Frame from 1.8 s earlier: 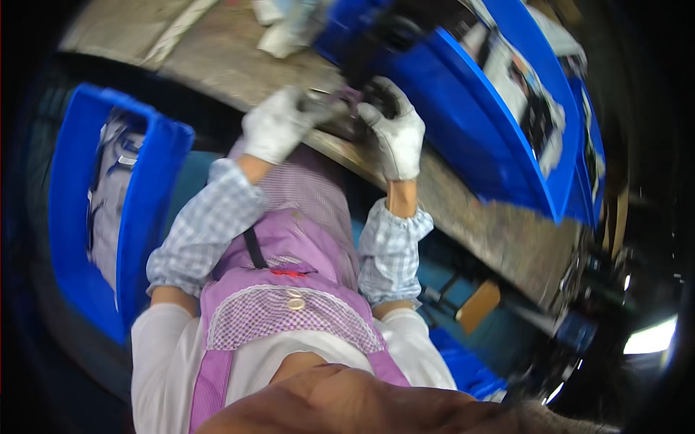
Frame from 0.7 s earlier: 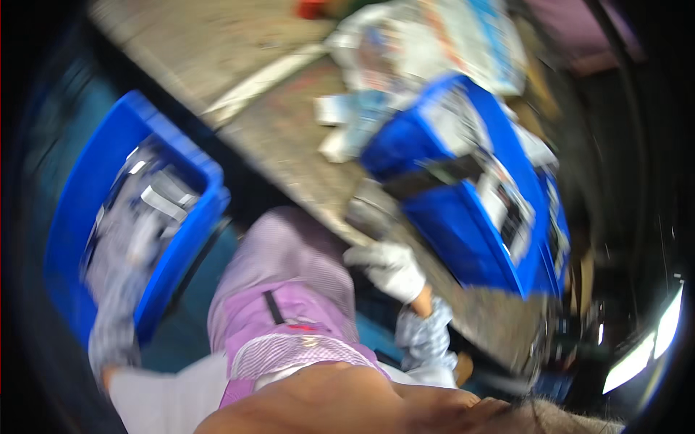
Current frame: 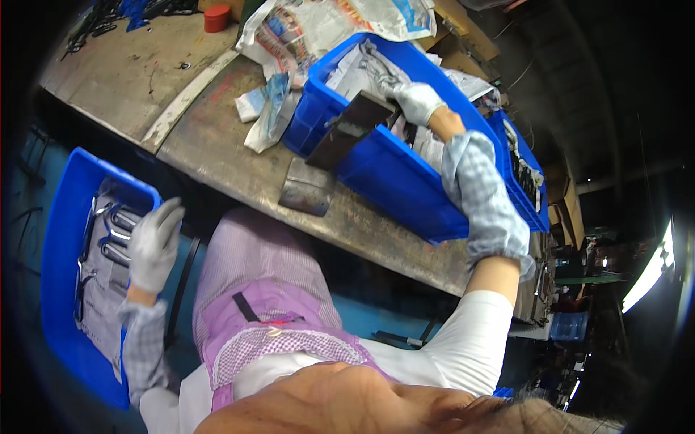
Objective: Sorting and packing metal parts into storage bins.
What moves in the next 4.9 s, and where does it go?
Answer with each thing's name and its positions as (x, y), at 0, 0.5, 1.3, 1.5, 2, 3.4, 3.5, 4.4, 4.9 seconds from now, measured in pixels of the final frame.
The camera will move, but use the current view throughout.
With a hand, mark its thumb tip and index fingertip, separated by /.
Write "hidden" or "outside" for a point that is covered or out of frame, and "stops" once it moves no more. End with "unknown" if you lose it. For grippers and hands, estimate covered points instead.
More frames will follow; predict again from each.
metal pan handle with forked end: (393, 100) (428, 208) (321, 161) (317, 160) (319, 160) (114, 243) (113, 266) stops
metal pan handle with forked end: (412, 123) (412, 123) (412, 123) (412, 123) (412, 123) (412, 123) (404, 119) (351, 184) (315, 148)
left hand: (174, 224)/(179, 212) (260, 244)/(264, 235) (296, 199)/(274, 195) (295, 197)/(270, 196) (295, 202)/(269, 200) (100, 247)/(105, 228) (101, 234)/(108, 212) (263, 226)/(259, 223) (287, 199)/(266, 195)
right hand: (401, 106)/(388, 93) (394, 213)/(407, 169) (319, 215)/(328, 199) (315, 212)/(327, 201) (314, 216)/(327, 205) (443, 141)/(434, 126) (425, 121)/(409, 110) (325, 183)/(326, 180) (320, 184)/(326, 169)

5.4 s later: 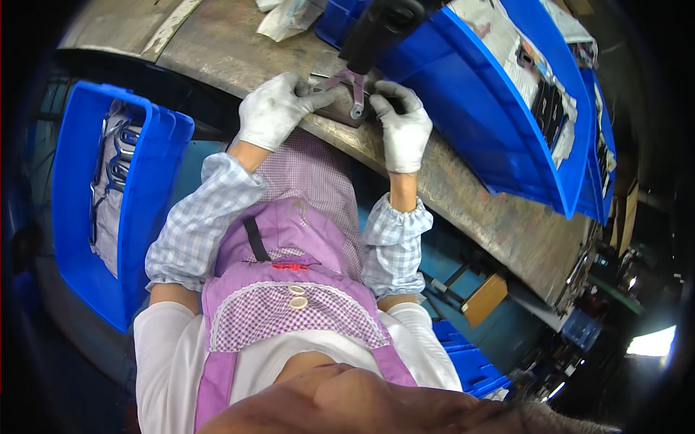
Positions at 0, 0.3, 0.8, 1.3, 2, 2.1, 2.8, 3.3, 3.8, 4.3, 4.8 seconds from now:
metal pan handle with forked end: (371, 38) (276, 176) (125, 208) stops
metal pan handle with forked end: hidden hidden hidden (544, 117) (412, 210) (404, 177) (371, 50) (372, 46) (124, 232) (138, 205) (139, 209)
left hand: (331, 104)/(297, 98) (283, 148)/(298, 137) (134, 215)/(136, 206) (104, 186)/(105, 173) (358, 154)/(381, 134) (345, 160)/(357, 142) (328, 107)/(303, 102) (331, 103)/(306, 97) (120, 199)/(131, 204) (130, 195)/(135, 197) (129, 201)/(126, 207)
right hand: (364, 102)/(370, 91) (295, 129)/(285, 119) (312, 158)/(304, 149) (530, 110)/(528, 131) (436, 255)/(436, 212) (394, 193)/(408, 153) (367, 101)/(381, 86) (352, 93)/(362, 83) (286, 116)/(276, 102) (300, 145)/(287, 136) (306, 154)/(300, 147)

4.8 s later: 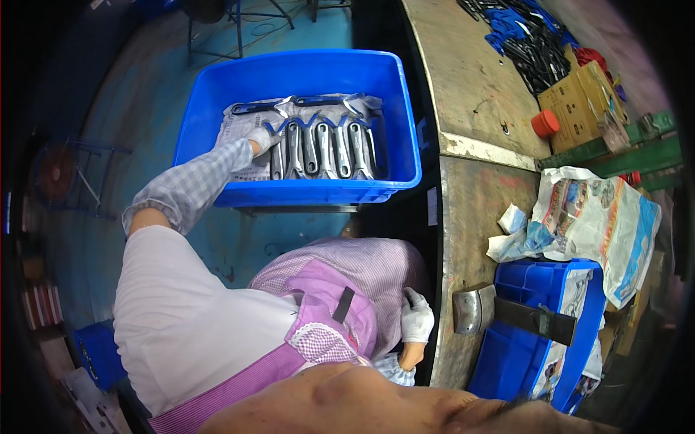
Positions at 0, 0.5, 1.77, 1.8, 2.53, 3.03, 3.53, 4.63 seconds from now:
metal pan handle with forked end: (277, 154) (250, 134) (286, 153) stops
metal pan handle with forked end: hidden (547, 385) (509, 307) (511, 305) (416, 303) (252, 150) (266, 153) (274, 154)
metal pan handle with forked end: hidden hidden (537, 402) (537, 402) hidden hidden (541, 399) (462, 399)
left hand: (282, 140)/(271, 135) (264, 137)/(261, 127) (446, 286)/(453, 279) (451, 290)/(457, 281) (451, 304)/(442, 312) (249, 169)/(255, 169) (268, 127)/(279, 119) (465, 358)/(491, 362)
right hand: (406, 298)/(408, 289) (431, 339)/(431, 325) (487, 307)/(493, 303) (486, 305)/(494, 301) (448, 297)/(455, 288) (437, 303)/(441, 289) (556, 383)/(543, 385) (447, 400)/(445, 388)

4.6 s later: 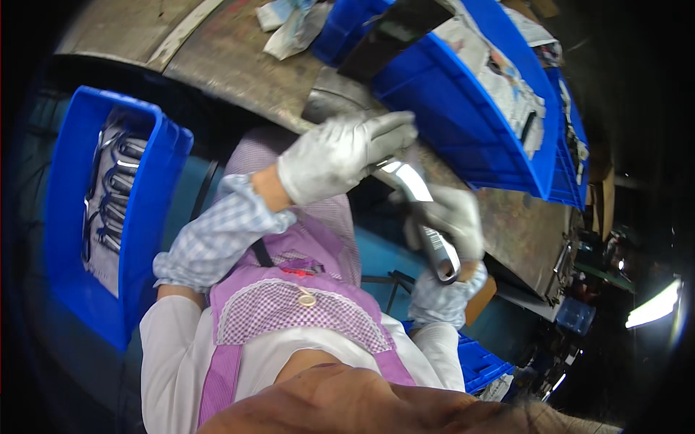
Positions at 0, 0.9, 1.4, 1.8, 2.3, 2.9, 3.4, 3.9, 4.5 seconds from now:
metal pan handle with forked end: (418, 206) (369, 60) (345, 79) (94, 263) (225, 213) (348, 61) (341, 69) (267, 84) (112, 263)
left hand: (376, 161)/(404, 136) (327, 111)/(306, 103) (308, 106)/(306, 132) (95, 242)/(103, 249) (244, 189)/(245, 191) (288, 114)/(285, 112) (314, 110)/(281, 104) (254, 96)/(291, 107) (98, 249)/(105, 252)
right hand: (415, 215)/(401, 204) (359, 93)/(364, 88) (322, 100)/(328, 87) (299, 140)/(288, 126) (253, 185)/(230, 168) (329, 77)/(341, 74) (333, 129)/(349, 117) (302, 93)/(295, 78) (284, 166)/(267, 157)

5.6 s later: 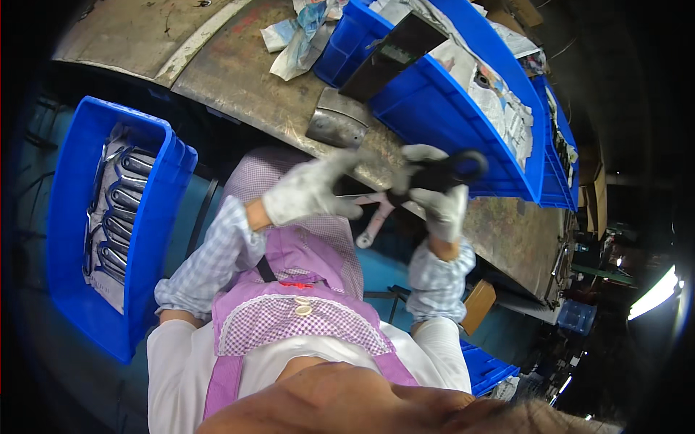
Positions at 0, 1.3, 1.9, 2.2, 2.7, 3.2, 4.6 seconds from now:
metal pan handle with forked end: (426, 179) (363, 88) (77, 295) (109, 297) hidden hidden (107, 286)
newspaper liner sheet: (478, 81) (478, 81) (478, 81) (478, 81) (478, 81) (450, 70) (502, 24)
left hand: (354, 196)/(364, 168) (327, 137)/(313, 133) (96, 291)/(96, 293) (134, 311)/(133, 302) (125, 247)/(121, 235) (138, 178)/(136, 163) (298, 179)/(299, 166)
right hand: (413, 195)/(411, 149) (349, 114)/(355, 103) (297, 160)/(279, 155) (301, 183)/(286, 178) (389, 177)/(374, 169) (497, 159)/(502, 163) (474, 87)/(475, 98)

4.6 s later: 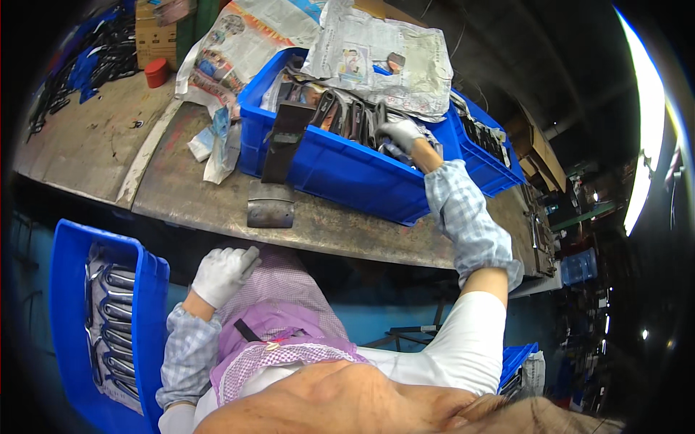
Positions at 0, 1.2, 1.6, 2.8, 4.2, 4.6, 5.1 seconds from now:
metal pan handle with forked end: (381, 122) (283, 162) (274, 157) (123, 389) (123, 385) (123, 385) hidden
metal pan handle with forked end: hidden hidden hidden hidden (295, 177) (274, 164) (272, 164)
left hand: (255, 265)/(252, 254) (261, 218)/(251, 212) (259, 215)/(243, 218) (108, 352)/(100, 351) (238, 236)/(237, 234) (260, 217)/(240, 223) (224, 183)/(220, 190)
right hand: (376, 129)/(381, 138) (286, 192)/(290, 178) (270, 195)/(275, 180) (281, 243)/(273, 239) (272, 199)/(272, 198) (283, 201)/(286, 188) (264, 196)/(272, 192)

